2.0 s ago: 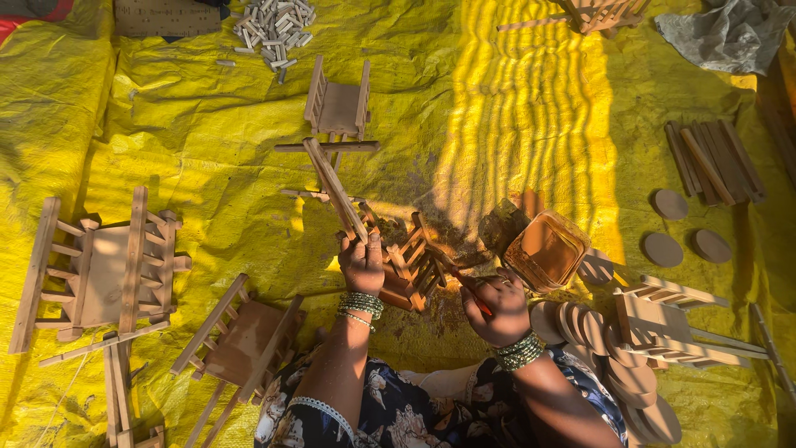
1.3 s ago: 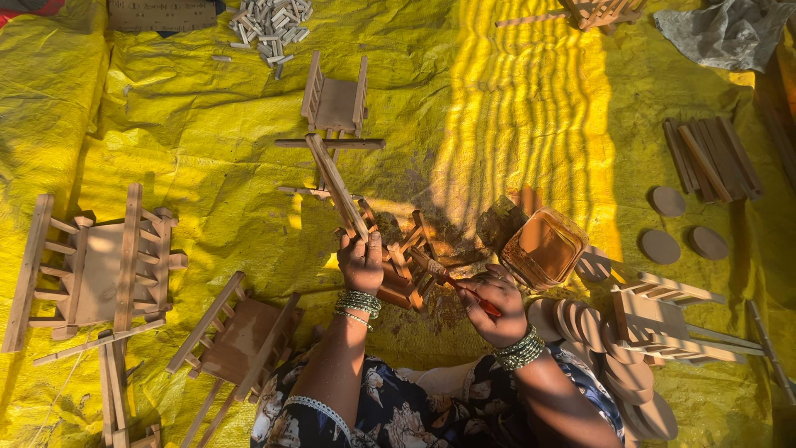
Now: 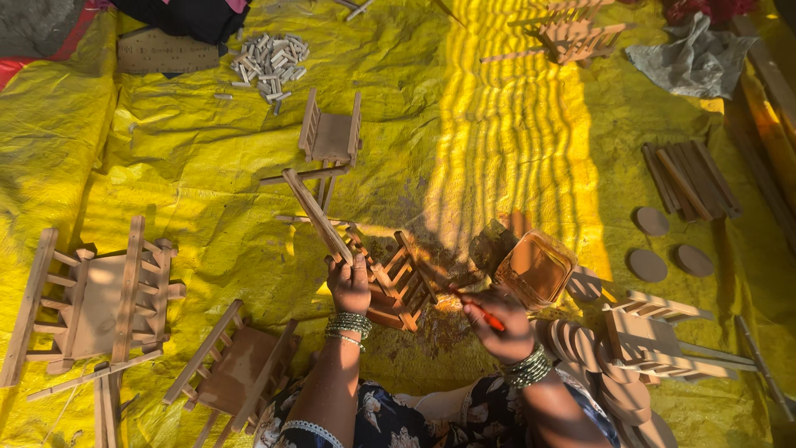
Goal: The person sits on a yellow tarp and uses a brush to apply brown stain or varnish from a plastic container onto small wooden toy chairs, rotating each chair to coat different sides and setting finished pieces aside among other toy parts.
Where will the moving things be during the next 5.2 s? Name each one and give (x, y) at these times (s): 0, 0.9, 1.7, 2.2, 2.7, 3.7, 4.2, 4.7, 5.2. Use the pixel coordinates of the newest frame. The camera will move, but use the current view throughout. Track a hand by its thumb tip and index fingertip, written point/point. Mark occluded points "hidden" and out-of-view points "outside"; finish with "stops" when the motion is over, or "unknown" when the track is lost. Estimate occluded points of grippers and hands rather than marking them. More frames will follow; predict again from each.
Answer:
wooden toy cart with long shaft: (377, 276) (372, 275) (365, 277) (369, 280) (375, 285) (375, 284) (364, 280) (355, 275) (354, 274)
red-handled paintbrush: (468, 304) (472, 279) (471, 301) (474, 290) (450, 305) (435, 309) (436, 313) (429, 320) (437, 314)
left hand: (359, 257)/(360, 257) (353, 254)/(342, 248) (338, 254)/(328, 251) (340, 261)/(332, 257) (360, 261)/(360, 263) (362, 262)/(363, 269) (337, 259)/(319, 256) (321, 258)/(305, 268) (319, 258)/(310, 265)
right hand: (470, 315)/(466, 299) (493, 284)/(485, 279) (489, 295)/(479, 292) (492, 296)/(482, 290) (464, 325)/(460, 312) (450, 334)/(447, 320) (451, 335)/(447, 322) (445, 337)/(440, 325) (459, 323)/(450, 315)

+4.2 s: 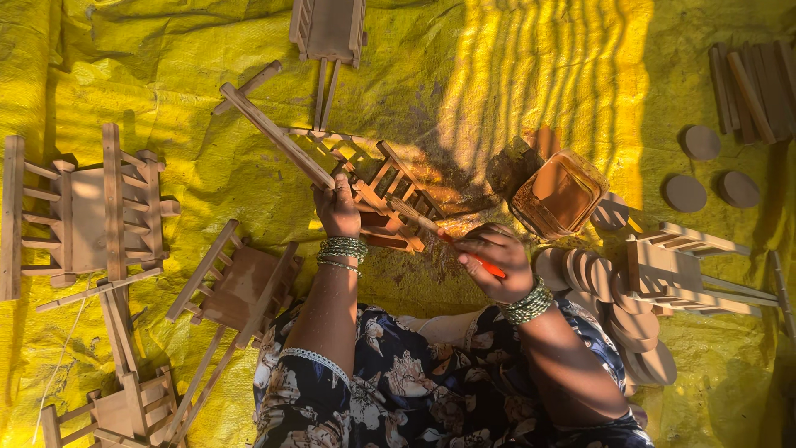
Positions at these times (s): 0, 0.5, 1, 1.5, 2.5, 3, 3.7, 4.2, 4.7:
wooden toy cart with long shaft: (371, 199) (361, 193) (360, 192) (374, 197) (406, 201) (401, 195) (391, 182) (389, 179) (388, 176)
red-handled paintbrush: (445, 236) (437, 243) (446, 237) (463, 209) (470, 217) (486, 227) (468, 229) (457, 227) (480, 217)
left hand: (341, 175)/(323, 172) (324, 174)/(309, 184) (322, 174)/(314, 181) (347, 172)/(324, 170) (400, 186)/(394, 182) (406, 187)/(399, 187) (408, 194)/(394, 191) (406, 188)/(398, 184) (406, 184)/(397, 180)
right hand: (459, 259)/(456, 246) (453, 260)/(448, 248) (468, 247)/(460, 238) (475, 225)/(472, 215) (484, 233)/(485, 231) (506, 231)/(499, 231) (488, 237)/(481, 239) (470, 248)/(463, 237) (488, 239)/(483, 230)

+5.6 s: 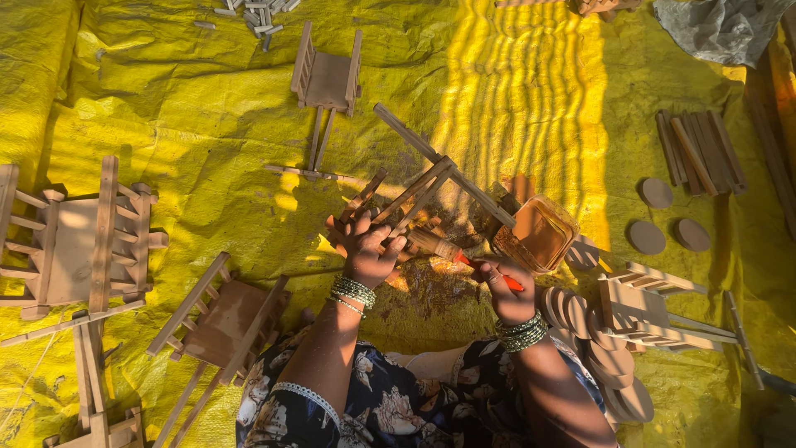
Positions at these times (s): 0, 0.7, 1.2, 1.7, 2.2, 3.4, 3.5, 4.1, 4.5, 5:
wooden toy cart with long shaft: (386, 220) (399, 247) (399, 252) (395, 245) (366, 221) (354, 233) (352, 229) (346, 228) stops
red-handled paintbrush: (463, 259) (462, 282) (449, 287) (449, 288) (432, 264) (421, 272) (436, 266) (429, 266) (416, 282) (423, 276)
left hand: (403, 240)/(398, 229) (401, 270)/(394, 250) (398, 278)/(386, 230) (370, 255)/(375, 224) (350, 224)/(330, 204) (313, 209)/(307, 198) (310, 206)/(307, 198) (310, 211)/(284, 206) (306, 218)/(286, 210) (302, 219)/(276, 212)
right hand: (483, 266)/(475, 264) (456, 282)/(448, 286) (452, 293)/(446, 287) (460, 300)/(449, 287) (439, 290)/(436, 276) (435, 287)/(428, 278) (443, 280)/(437, 270) (435, 277)/(430, 266) (429, 294)/(423, 284) (437, 288)/(429, 280)

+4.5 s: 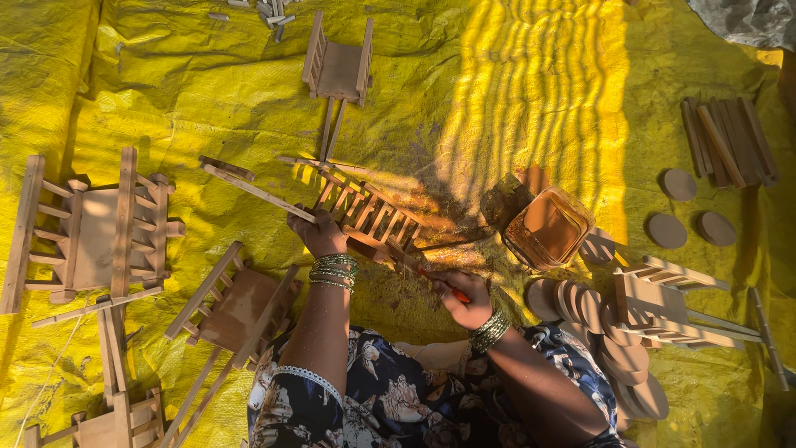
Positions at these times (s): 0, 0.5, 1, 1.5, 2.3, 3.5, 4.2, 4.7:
wooden toy cart with long shaft: (354, 219) (356, 218) (362, 225) (368, 223) (384, 228) (381, 231) stops
red-handled paintbrush: (427, 274) (433, 267) (461, 251) (471, 242) (498, 238) (483, 247) (475, 254) (483, 252)
left hand: (318, 208)/(299, 201) (314, 209)/(289, 203) (331, 203)/(313, 194) (365, 227)/(352, 199) (374, 226)/(371, 211) (377, 234)/(383, 209) (380, 233)/(385, 211) (377, 236)/(378, 218)
right hand: (440, 286)/(433, 276) (447, 280)/(439, 271) (474, 262)/(475, 262) (482, 250)/(474, 244) (508, 244)/(499, 241) (488, 275)/(483, 254) (478, 285)/(473, 264) (499, 271)/(497, 254)

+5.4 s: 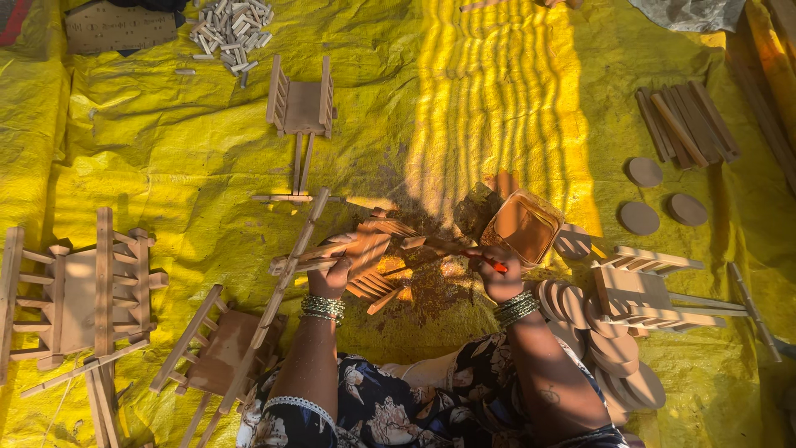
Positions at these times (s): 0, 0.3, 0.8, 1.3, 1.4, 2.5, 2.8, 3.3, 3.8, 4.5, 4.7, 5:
red-handled paintbrush: (468, 253) (445, 257) (466, 241) (452, 240) (455, 236) (450, 251) (475, 255) (464, 271) stops
right hand: (473, 258)/(467, 248) (466, 265)/(461, 252) (471, 249)/(468, 240) (468, 250)/(459, 239) (472, 241)/(464, 233) (476, 258)/(464, 249) (491, 260)/(479, 251) (486, 275)/(475, 267) (482, 278)/(475, 273) (478, 272)/(468, 264) stops

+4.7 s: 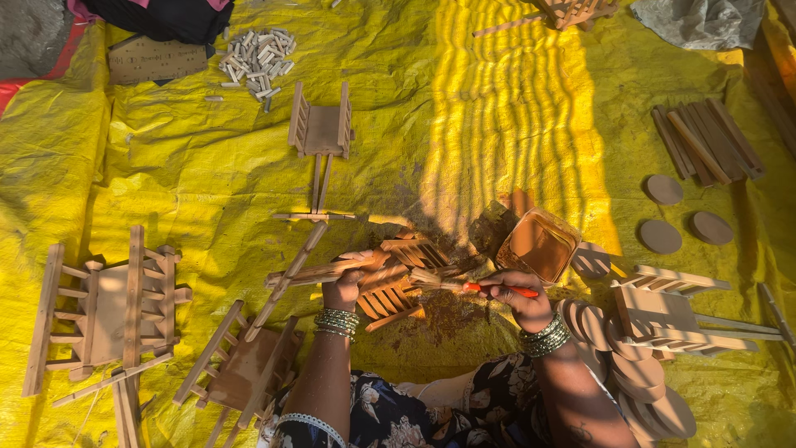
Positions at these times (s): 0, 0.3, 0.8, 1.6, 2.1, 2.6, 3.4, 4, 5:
red-handled paintbrush: (473, 287) (475, 287) (487, 282) (478, 270) (466, 276) (473, 267) (487, 277) (515, 276) (466, 271)
left hand: (364, 267)/(361, 255) (362, 266)/(360, 254) (360, 270)/(360, 261) (357, 265)/(356, 258) (354, 270)/(354, 260) (348, 271)/(349, 263) (353, 274)/(355, 266) stops
right hand: (496, 290)/(484, 281) (498, 289)/(486, 280) (497, 287)/(489, 279) (496, 282)/(488, 272) (478, 282)/(472, 273) (495, 269)/(485, 264) (500, 281)/(492, 277) (528, 236)/(519, 235) (490, 271)/(485, 270)

